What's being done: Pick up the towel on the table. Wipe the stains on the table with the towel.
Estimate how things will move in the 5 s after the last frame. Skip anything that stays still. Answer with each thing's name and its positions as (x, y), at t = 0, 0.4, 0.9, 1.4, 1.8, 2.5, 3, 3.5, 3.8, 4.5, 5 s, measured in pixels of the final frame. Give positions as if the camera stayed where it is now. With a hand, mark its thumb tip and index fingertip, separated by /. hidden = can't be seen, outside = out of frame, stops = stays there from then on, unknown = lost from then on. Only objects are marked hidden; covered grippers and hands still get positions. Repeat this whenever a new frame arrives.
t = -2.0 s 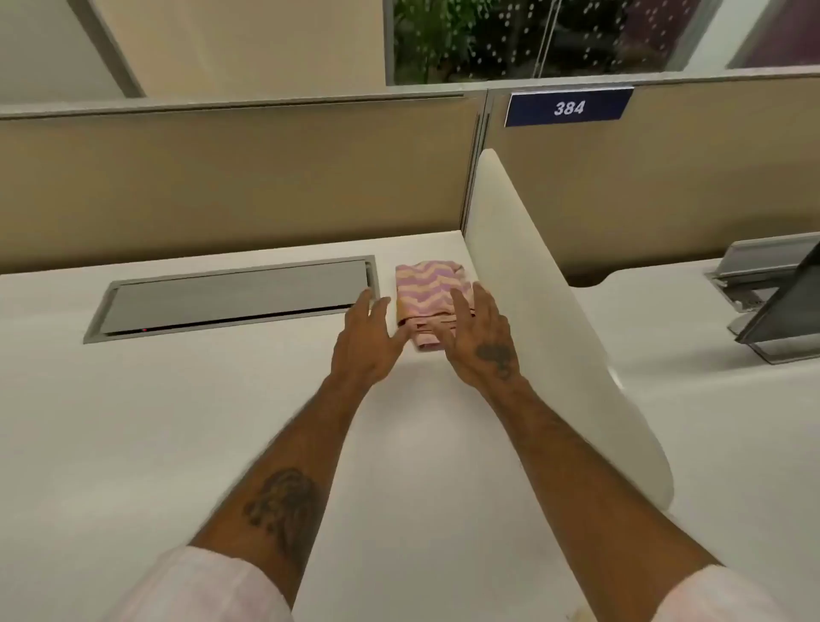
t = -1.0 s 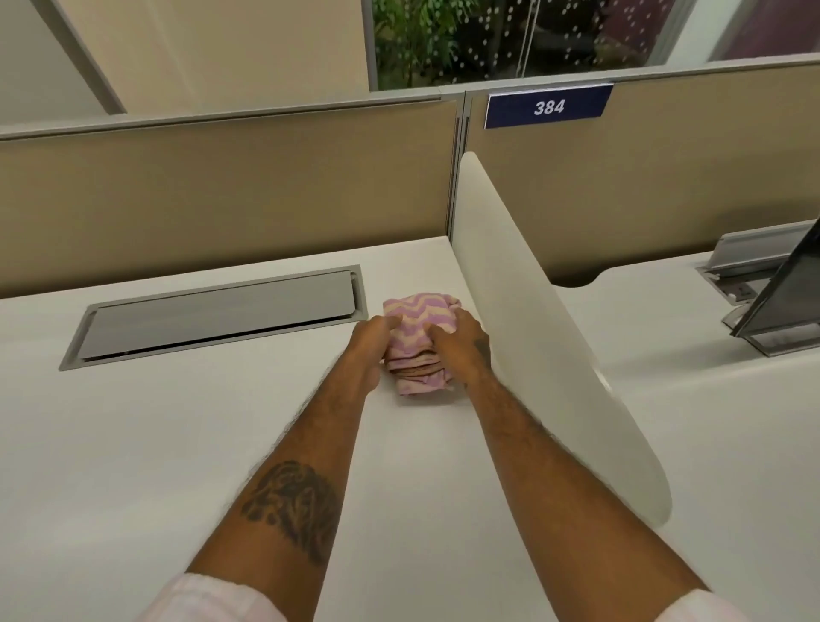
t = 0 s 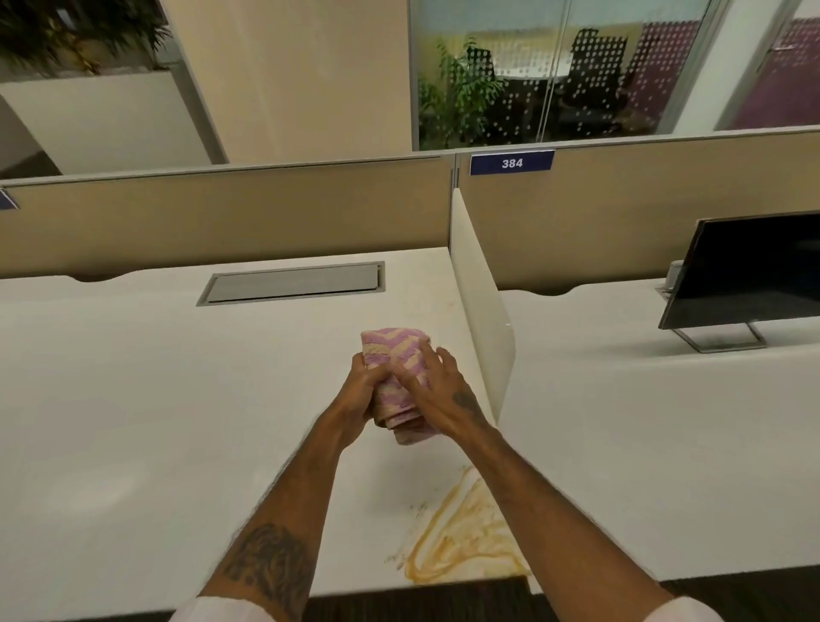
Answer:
pink and yellow zigzag towel: (398, 380) (435, 433) (493, 473) (468, 469) (468, 466) (450, 497) (433, 509) (427, 536) (436, 525) (433, 579) (457, 586)
left hand: (399, 359)/(388, 355) (398, 385)/(434, 401) (357, 479)/(343, 441) (340, 512)/(325, 470) stops
right hand: (395, 366)/(425, 337) (420, 418)/(447, 383) (480, 454)/(503, 422) (448, 484)/(473, 440) (446, 472)/(459, 436) (439, 521)/(440, 479) (421, 530)/(414, 492) (416, 557)/(404, 519) (411, 526)/(413, 486) (426, 604)/(408, 567) (444, 598)/(427, 564)

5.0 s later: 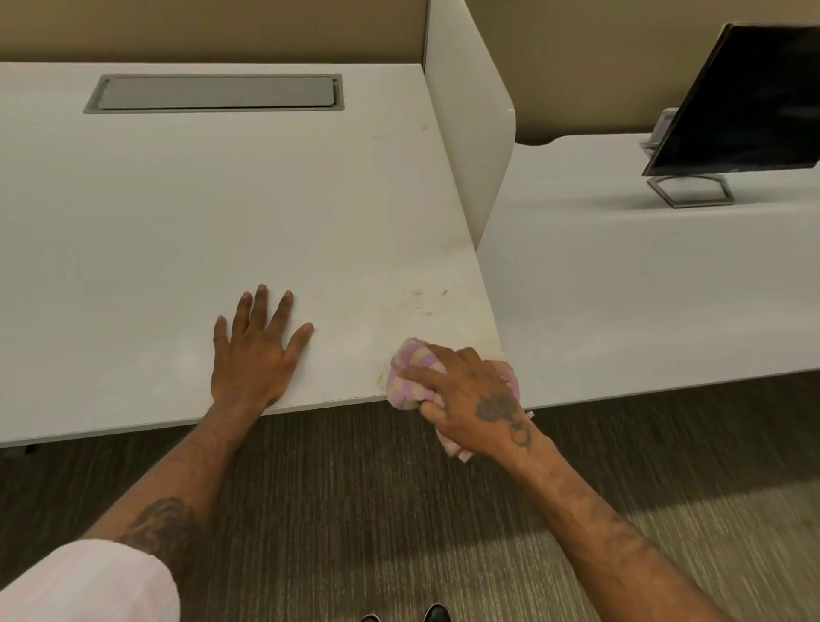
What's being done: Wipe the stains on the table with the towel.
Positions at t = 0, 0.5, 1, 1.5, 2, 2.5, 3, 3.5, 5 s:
pink and yellow zigzag towel: (436, 386) (499, 378) (547, 404) (459, 268) (472, 309) (523, 421) (441, 282) (428, 317) (408, 392)
right hand: (422, 397)/(402, 373) (491, 372)/(476, 354) (514, 366)/(501, 361) (438, 248)/(433, 235) (456, 294)/(442, 281) (500, 402)/(487, 415) (432, 274)/(416, 254) (396, 315)/(394, 279) (384, 382)/(383, 382)

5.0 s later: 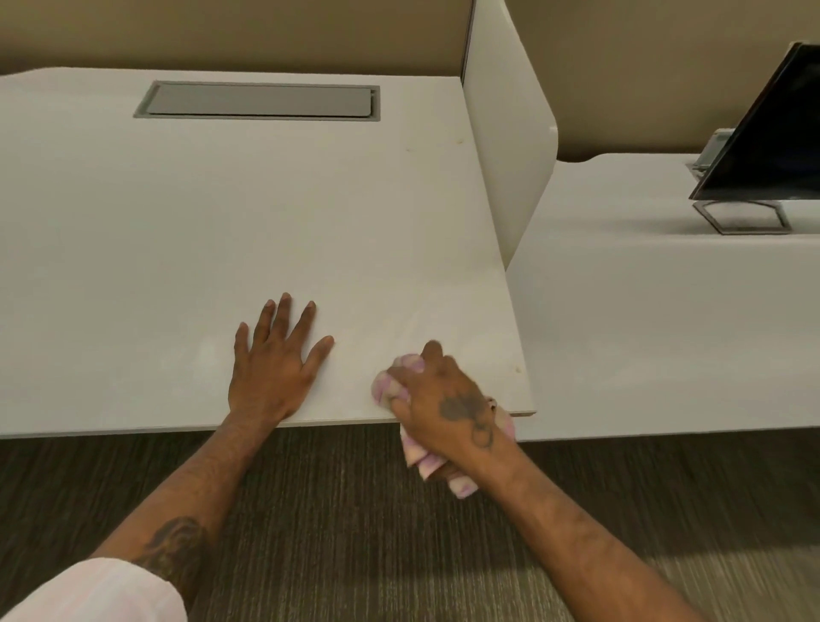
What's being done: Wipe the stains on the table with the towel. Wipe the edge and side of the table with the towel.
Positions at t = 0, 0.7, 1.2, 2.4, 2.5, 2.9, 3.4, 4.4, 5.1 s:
pink and yellow zigzag towel: (425, 417) (525, 417) (407, 407) (596, 401) (590, 391) (564, 363) (536, 339) (528, 377) (593, 441)
left hand: (325, 342)/(307, 303) (325, 341)/(307, 304) (324, 342)/(306, 304) (508, 332)/(488, 291) (507, 324)/(487, 288) (503, 328)/(492, 289) (514, 327)/(492, 289) (511, 326)/(489, 289) (507, 326)/(492, 289)
right hand: (400, 405)/(400, 403) (514, 372)/(502, 357) (382, 390)/(379, 377) (606, 348)/(585, 349) (608, 339)/(581, 336) (595, 324)/(563, 322) (549, 298)/(531, 293) (529, 333)/(513, 312) (580, 398)/(555, 379)

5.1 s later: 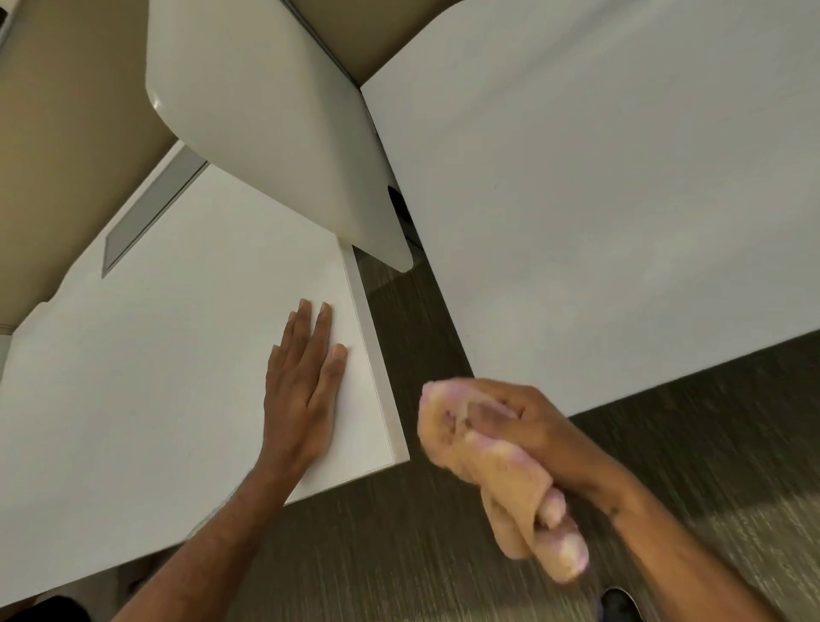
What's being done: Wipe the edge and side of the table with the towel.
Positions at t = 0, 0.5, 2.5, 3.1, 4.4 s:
pink and yellow zigzag towel: (500, 475) (410, 361) (414, 589) (372, 540) (290, 534)
left hand: (337, 352)/(319, 303) (336, 352)/(321, 304) (310, 431)/(330, 370) (311, 429)/(333, 366) (320, 423)/(337, 364)
right hand: (459, 416)/(429, 392) (380, 309)/(369, 284) (435, 587)/(455, 514) (386, 520)/(397, 489) (297, 520)/(337, 485)

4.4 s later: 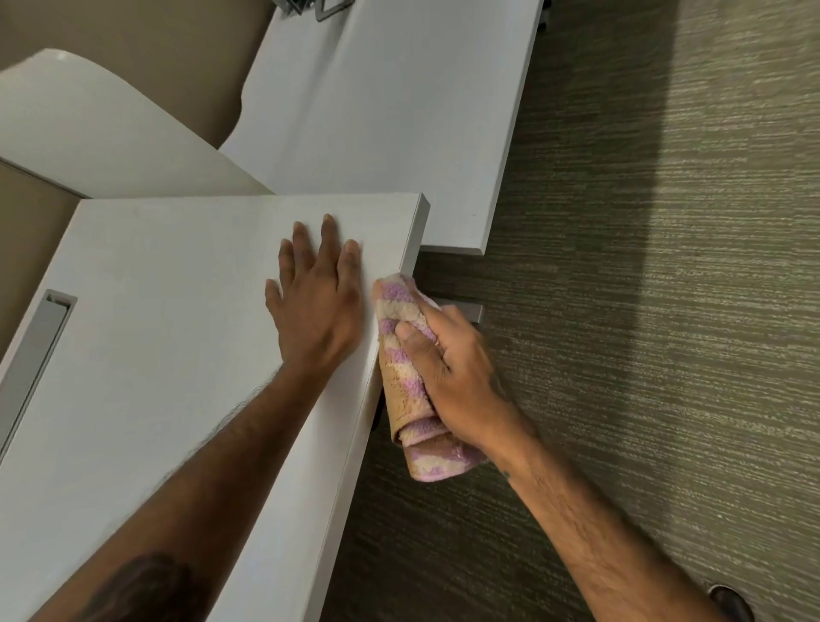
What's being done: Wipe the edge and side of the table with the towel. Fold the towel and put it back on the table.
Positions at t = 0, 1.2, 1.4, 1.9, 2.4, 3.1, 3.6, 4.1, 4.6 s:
pink and yellow zigzag towel: (413, 378) (473, 393) (433, 370) (437, 297) (480, 420) (281, 347) (221, 221) (68, 231) (37, 236)
left hand: (349, 247)/(324, 213) (348, 247)/(325, 213) (346, 248)/(324, 215) (346, 246)/(323, 213) (343, 245)/(311, 212) (204, 340)/(285, 311) (124, 194)/(146, 230) outside/(21, 246) outside
right hand: (403, 323)/(405, 282) (463, 324)/(442, 290) (432, 293)/(414, 260) (439, 224)/(423, 200) (422, 351)/(408, 310) (152, 292)/(186, 247) (157, 150)/(175, 89) outside/(79, 222) outside/(43, 204)

